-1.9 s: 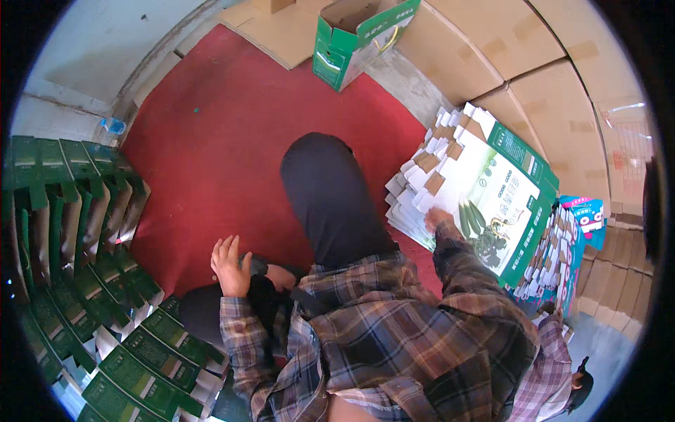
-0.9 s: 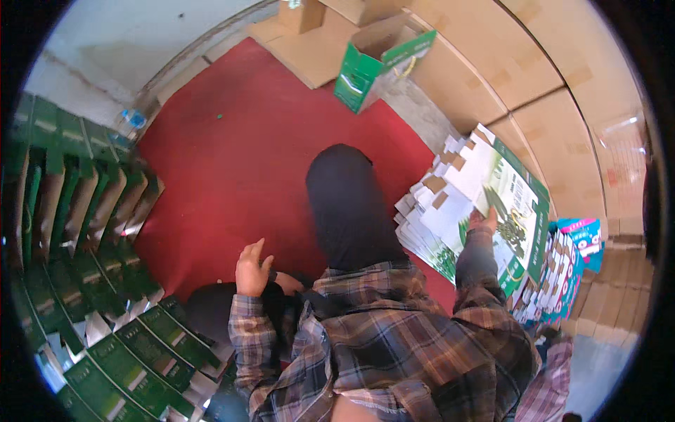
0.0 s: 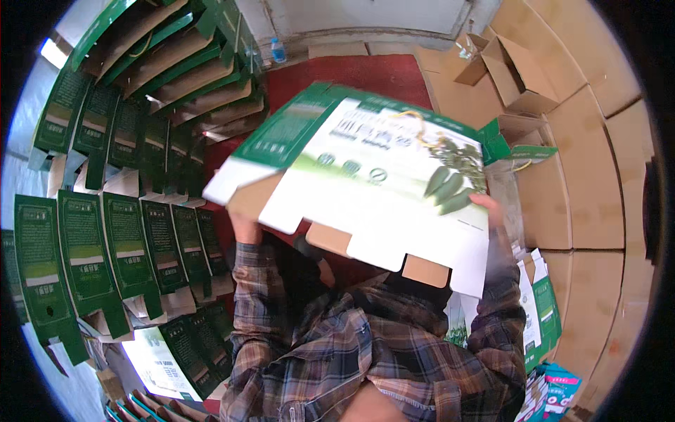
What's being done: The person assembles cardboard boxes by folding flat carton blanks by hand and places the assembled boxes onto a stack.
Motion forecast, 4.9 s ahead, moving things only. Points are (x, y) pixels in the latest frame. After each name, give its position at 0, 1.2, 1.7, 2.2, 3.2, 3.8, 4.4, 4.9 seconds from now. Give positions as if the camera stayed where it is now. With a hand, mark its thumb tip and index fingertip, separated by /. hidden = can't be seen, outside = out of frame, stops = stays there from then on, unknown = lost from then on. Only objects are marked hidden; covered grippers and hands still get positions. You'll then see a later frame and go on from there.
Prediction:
green and white radish carton: (364, 185) (343, 178) (333, 166) (332, 166) (339, 178) (331, 179) (336, 163) (333, 162)
left hand: (257, 185)/(227, 167) (263, 200)/(260, 200) (236, 187)/(235, 182) (230, 191)/(203, 171) (292, 222)/(277, 191) (258, 229)/(216, 209) (302, 203)/(270, 175) (313, 204)/(304, 179)
right hand: (472, 191)/(452, 188) (394, 145)/(438, 116) (420, 156)/(437, 118) (426, 168)/(426, 134) (420, 174)/(426, 134) (399, 176)/(394, 161) (400, 167)/(394, 160) (385, 186)/(381, 156)

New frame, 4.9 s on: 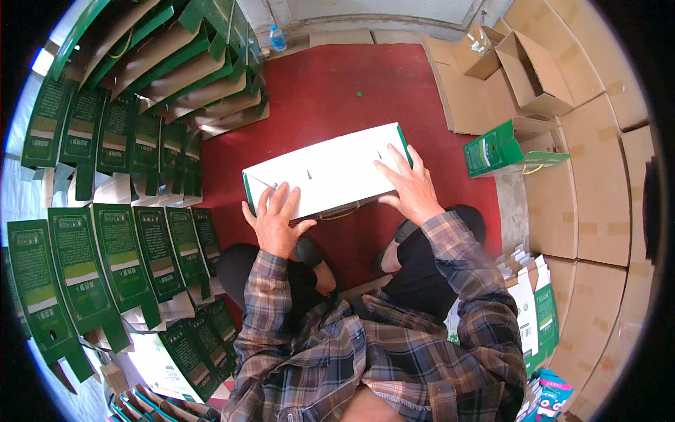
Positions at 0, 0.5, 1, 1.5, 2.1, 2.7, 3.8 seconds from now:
green and white radish carton: (327, 173) (326, 177) (327, 178) (331, 181) (335, 163) (339, 186) (338, 191)
left hand: (306, 214)/(296, 188) (307, 217)/(298, 193) (256, 192)/(237, 178) (244, 184)/(261, 182) (250, 192)/(258, 184) (254, 193)/(263, 190) (279, 208)/(268, 171)
right hand: (384, 194)/(381, 162) (383, 196)/(379, 173) (412, 150)/(413, 139) (402, 157)/(399, 163) (417, 156)/(413, 149) (415, 168)/(411, 165) (403, 164)/(401, 144)

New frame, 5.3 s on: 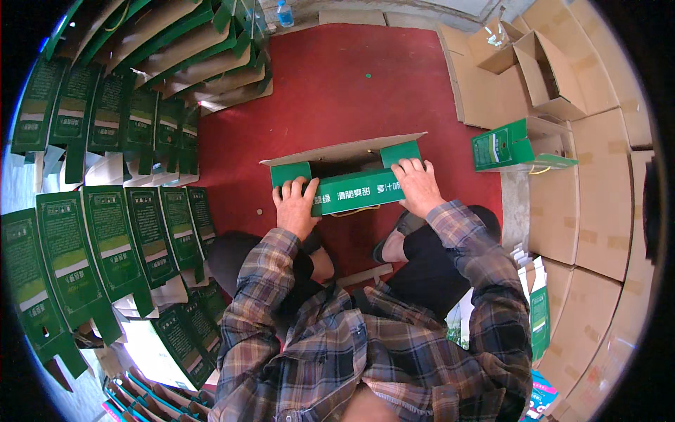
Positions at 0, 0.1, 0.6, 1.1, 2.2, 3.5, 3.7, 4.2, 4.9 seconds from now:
green and white radish carton: (348, 179) (347, 179) (354, 179) (358, 171) (129, 203) (143, 395) (138, 399) (137, 391) (137, 391)
left hand: (317, 213)/(315, 177) (317, 213)/(316, 179) (321, 212)/(319, 177) (323, 208)/(326, 173) (147, 345)/(115, 341) (159, 397)/(157, 386) (154, 409)/(151, 401) (152, 413)/(147, 415) (314, 219)/(315, 245)
right hand: (403, 193)/(395, 164) (405, 191)/(394, 165) (404, 198)/(391, 167) (402, 198)/(390, 159) (432, 124)/(432, 114) (432, 132)/(430, 123) (418, 137)/(415, 128) (426, 143)/(424, 133) (469, 255)/(469, 252)

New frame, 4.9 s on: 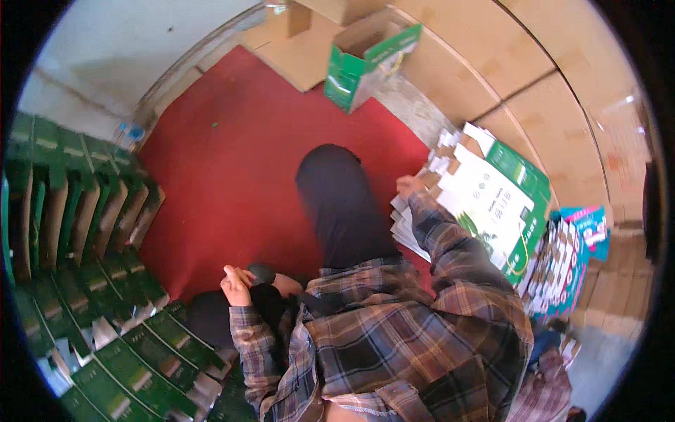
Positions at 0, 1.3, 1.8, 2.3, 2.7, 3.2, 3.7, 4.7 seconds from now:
green and white radish carton: (490, 200) (484, 205) (140, 267) (119, 296) (128, 294) (155, 278) (181, 242) (192, 242)
left hand: (225, 265)/(245, 281) (263, 260)/(257, 250) (276, 267)/(248, 240) (280, 263)/(257, 240) (270, 227)/(262, 213) (162, 279)/(150, 285) (163, 282)/(156, 278) (174, 276)/(169, 271)
right hand: (398, 182)/(397, 179) (489, 183)/(477, 174) (405, 168)/(372, 151) (251, 204)/(228, 205) (238, 224)/(228, 218) (282, 165)/(266, 161) (289, 97)/(282, 105) (238, 128)/(261, 100)

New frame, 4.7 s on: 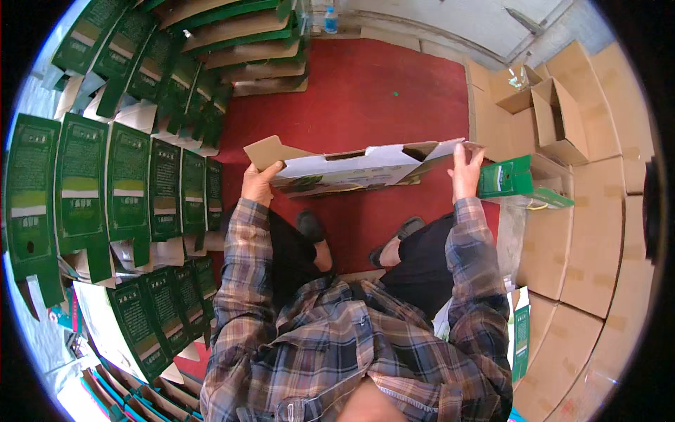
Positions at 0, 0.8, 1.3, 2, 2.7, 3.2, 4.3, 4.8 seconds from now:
left hand: (279, 158)/(275, 148) (261, 154)/(258, 148) (259, 155)/(237, 126) (303, 190)/(303, 167) (317, 210)/(311, 169) (285, 211)/(276, 168) (334, 202)/(337, 177) (334, 201)/(334, 170)
right hand: (458, 141)/(478, 141) (457, 169)/(466, 135) (454, 180)/(453, 167) (448, 202)/(455, 171) (423, 193)/(427, 175) (424, 199)/(431, 176) (408, 206)/(411, 182) (410, 200)/(415, 174)

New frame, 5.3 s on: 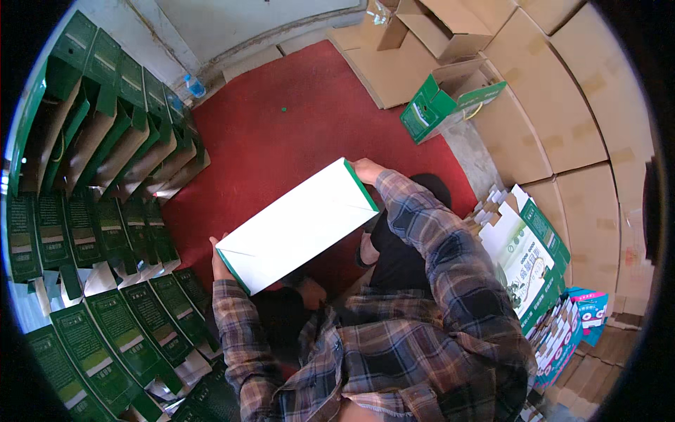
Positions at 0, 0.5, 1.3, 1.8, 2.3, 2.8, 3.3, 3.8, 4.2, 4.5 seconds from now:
green and white radish carton: (297, 226) (278, 184) (293, 206) (286, 204) (286, 207) (286, 206) (288, 202) (290, 202) (284, 199) (266, 192)
left hand: (215, 234)/(234, 228) (205, 238)/(205, 224) (233, 239)/(230, 231) (245, 249)/(237, 232) (249, 232)/(238, 224) (275, 248)/(257, 223) (281, 247)/(256, 218) (287, 242)/(268, 212) (282, 237)/(266, 209) (278, 229)/(245, 210)
right hand: (341, 159)/(345, 168) (355, 133)/(350, 142) (350, 163)/(347, 159) (335, 155)/(337, 161) (341, 187)/(328, 163) (343, 194)/(324, 172) (344, 198)/(319, 169) (345, 196)/(320, 165) (350, 172)/(335, 147) (369, 148)/(362, 131)

